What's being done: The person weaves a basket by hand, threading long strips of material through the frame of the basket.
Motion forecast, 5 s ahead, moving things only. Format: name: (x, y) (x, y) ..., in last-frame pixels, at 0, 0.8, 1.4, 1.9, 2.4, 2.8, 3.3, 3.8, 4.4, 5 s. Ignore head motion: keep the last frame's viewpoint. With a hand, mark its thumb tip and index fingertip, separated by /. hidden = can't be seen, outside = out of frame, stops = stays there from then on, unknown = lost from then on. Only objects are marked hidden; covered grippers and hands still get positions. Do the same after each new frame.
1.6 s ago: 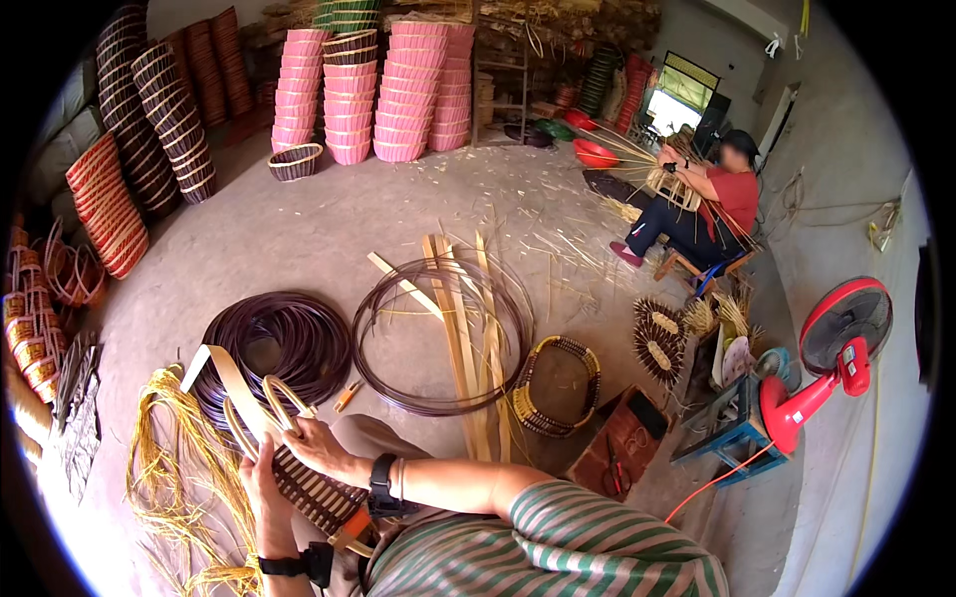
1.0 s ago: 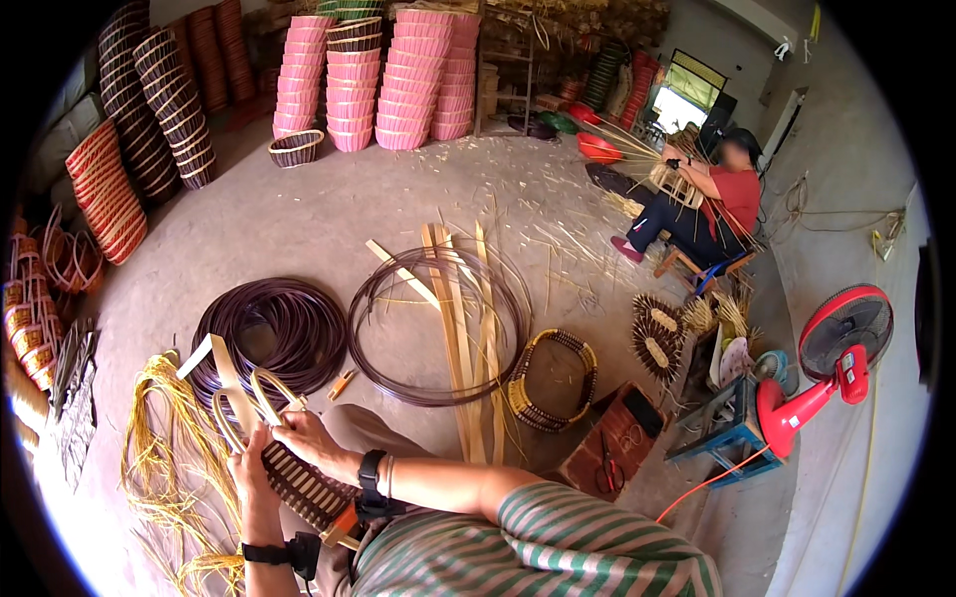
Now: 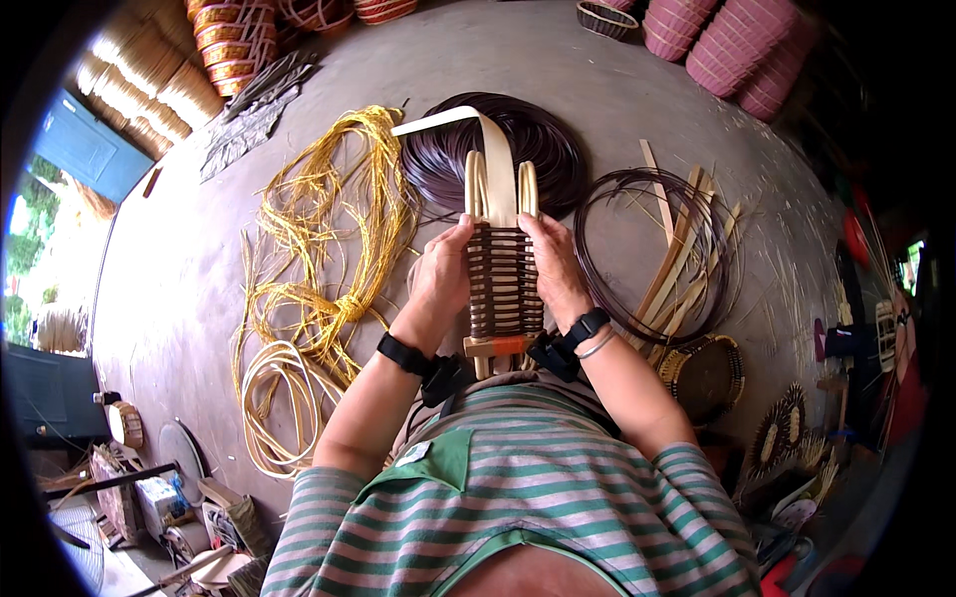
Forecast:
partly woven basket frame: (502, 266) (531, 264) (405, 276) (400, 281) (408, 288) (427, 285) (429, 295) (430, 299) (429, 298) (459, 297)
left hand: (463, 216)/(488, 225) (517, 210)/(524, 215) (391, 219)/(410, 224) (373, 221)/(390, 228) (385, 223)/(404, 230) (415, 223)/(434, 230) (418, 231)/(433, 236) (425, 222)/(442, 229) (418, 226)/(436, 231) (443, 225)/(451, 237)
right hand: (521, 215)/(515, 223) (546, 216)/(529, 215) (706, 282)/(680, 280) (630, 310)/(620, 307) (576, 312)/(545, 328) (584, 345)/(566, 366) (625, 372)/(617, 383) (607, 380)/(610, 385) (611, 346)/(607, 357) (601, 329)/(596, 336)

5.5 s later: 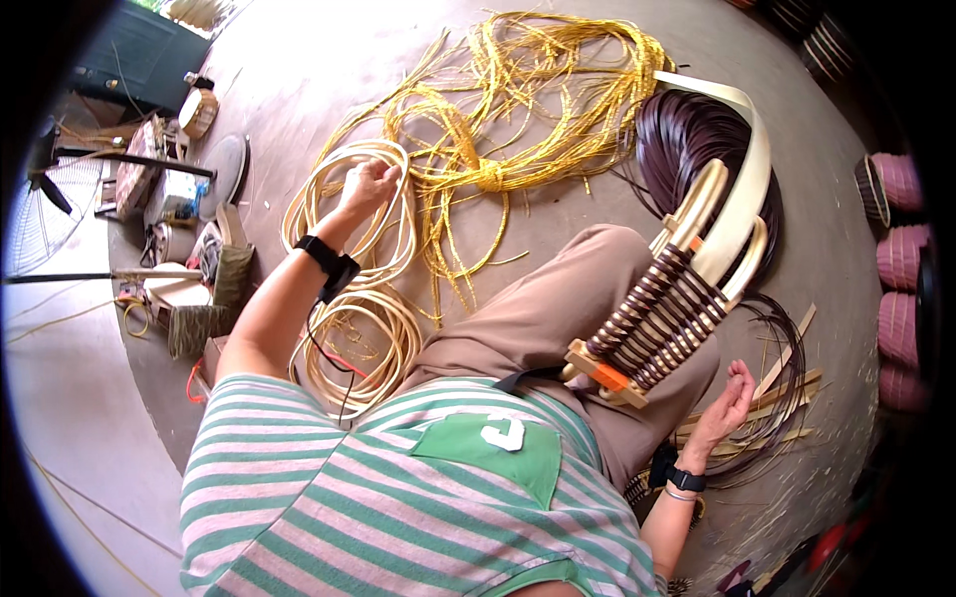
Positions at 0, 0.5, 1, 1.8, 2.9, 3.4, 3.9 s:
partly woven basket frame: (662, 306) (687, 344) (690, 379) (693, 326) (675, 302) stops
bundle of yellow cord: (515, 127) (515, 127) (524, 125) (518, 87) (500, 102) stops
single yellow cord strand: hidden hidden hidden hidden (438, 235) (554, 171) (645, 285)
left hand: (404, 171)/(400, 186) (481, 232)/(470, 225) (512, 181)/(476, 178) (518, 143)/(515, 140) (443, 254)/(445, 264) (508, 215)/(513, 224) (596, 350)/(596, 203)
right hand: (735, 376)/(734, 364) (702, 382)/(728, 364) (675, 396)/(712, 380) (709, 375)/(737, 357) (766, 369)/(776, 348) (513, 293)/(521, 246) (634, 333)/(627, 374)

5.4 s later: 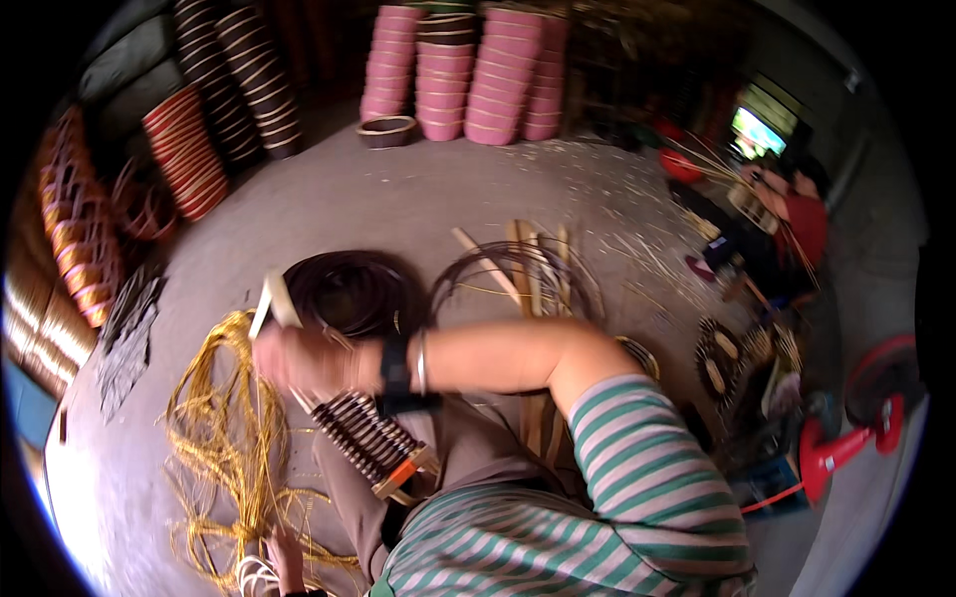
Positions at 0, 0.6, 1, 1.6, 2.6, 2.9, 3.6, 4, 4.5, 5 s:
single yellow cord strand: hidden hidden (287, 435) (275, 377) (239, 456) (240, 443) (525, 308) (375, 332) (289, 386) (352, 315)
left hand: (288, 535)/(288, 537) (275, 540)/(281, 545) (296, 541)/(298, 549) (281, 533)/(278, 537) (243, 467)/(245, 480) (235, 474)/(234, 481) (220, 561)/(221, 565) (174, 575)/(171, 570) (277, 405)/(261, 404) (125, 532)/(130, 535)
right hand: (273, 364)/(275, 365) (271, 405)/(256, 383) (292, 539)/(281, 535) (316, 164)/(329, 174) (241, 460)/(247, 443) (242, 407)/(251, 408) (588, 69)/(584, 68) (469, 112)/(468, 112) (299, 374)/(288, 372) (491, 208)/(500, 213)

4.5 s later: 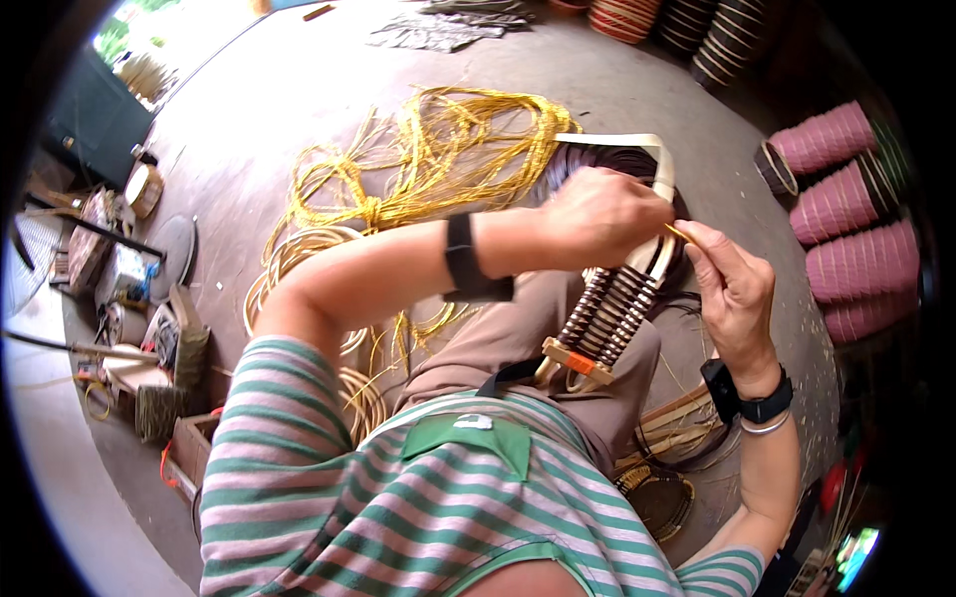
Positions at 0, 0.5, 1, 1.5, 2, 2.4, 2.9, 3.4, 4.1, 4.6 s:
single yellow cord strand: (675, 233) (709, 255) (726, 205) (590, 165) (658, 145) (588, 254) (626, 249) (606, 282) (580, 284) (581, 267)
left hand: (635, 219)/(633, 203) (300, 94)/(299, 101) (581, 36)/(598, 31) (720, 211)/(701, 148) (457, 88)/(469, 88) (310, 189)/(305, 190) (562, 179)/(572, 172) (595, 269)/(591, 287) (633, 216)/(623, 232) (387, 184)/(388, 186)
right hand: (700, 244)/(697, 230) (808, 338)/(804, 348) (771, 209)/(771, 222) (687, 173)/(699, 162) (760, 201)/(767, 211) (743, 262)/(752, 278) (664, 234)/(671, 242) (662, 308)/(622, 310) (532, 310)/(516, 326) (781, 356)/(774, 352)

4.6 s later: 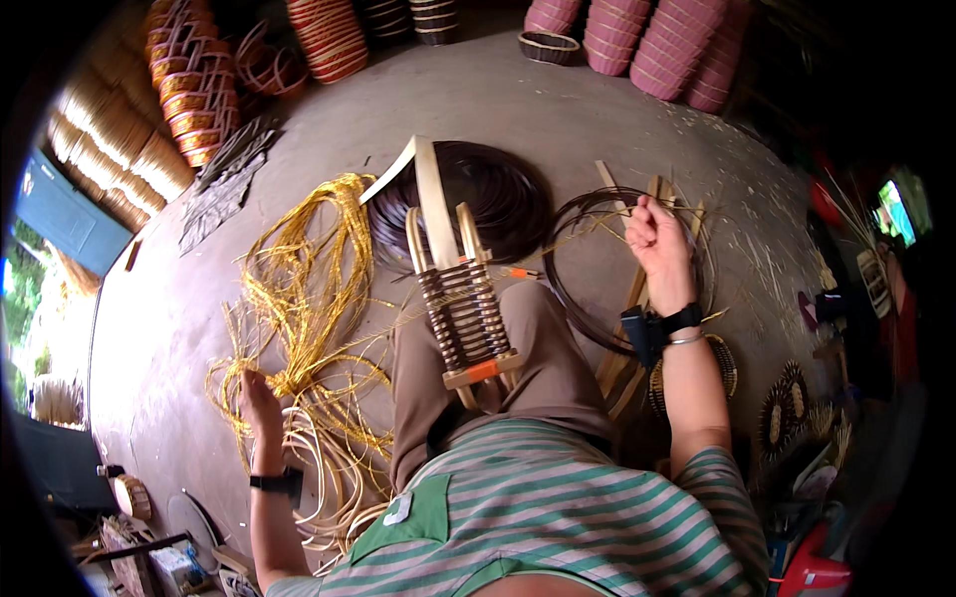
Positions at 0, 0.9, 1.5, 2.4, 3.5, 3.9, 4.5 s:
single yellow cord strand: (411, 313) (426, 279) (379, 253) (462, 339) (477, 200) (519, 241) (482, 226)
left hand: (258, 374)/(261, 373) (401, 331)/(401, 327) (352, 312)/(355, 306) (445, 325)/(454, 331) (340, 257)/(343, 256) (475, 253)/(482, 240) (439, 245)/(442, 239)
right hand: (647, 194)/(638, 198) (458, 213)/(441, 224) (478, 231)/(450, 252) (469, 258)/(453, 284) (775, 200)/(783, 197) (528, 199)/(537, 211) (511, 206)/(504, 183)

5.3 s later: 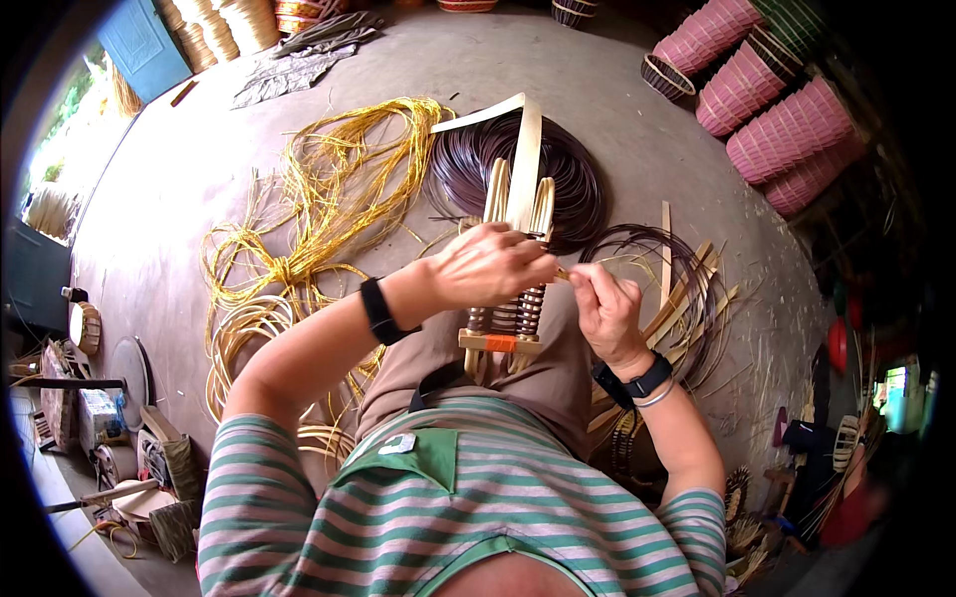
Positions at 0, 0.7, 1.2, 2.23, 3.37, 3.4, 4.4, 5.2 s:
partly woven basket frame: (508, 298) (533, 299) (529, 302) (534, 330) (568, 356) (569, 357) (560, 349) (560, 353)
single yellow cord strand: (565, 276) (606, 259) (584, 269) (562, 309) (640, 298) (641, 298) (619, 295) (596, 332)
left hand: (530, 273)/(529, 264) (533, 270)/(538, 272) (518, 232)/(504, 214) (522, 295)/(516, 321) (534, 345)/(542, 341) (535, 346)/(542, 341) (543, 313)/(541, 315) (548, 330)/(545, 331)
right hand: (575, 274)/(579, 274) (624, 285)/(608, 286) (588, 277)/(571, 279) (569, 313)/(570, 320) (549, 337)/(552, 343) (550, 338)/(552, 344) (554, 310)/(561, 316) (673, 330)/(656, 338)

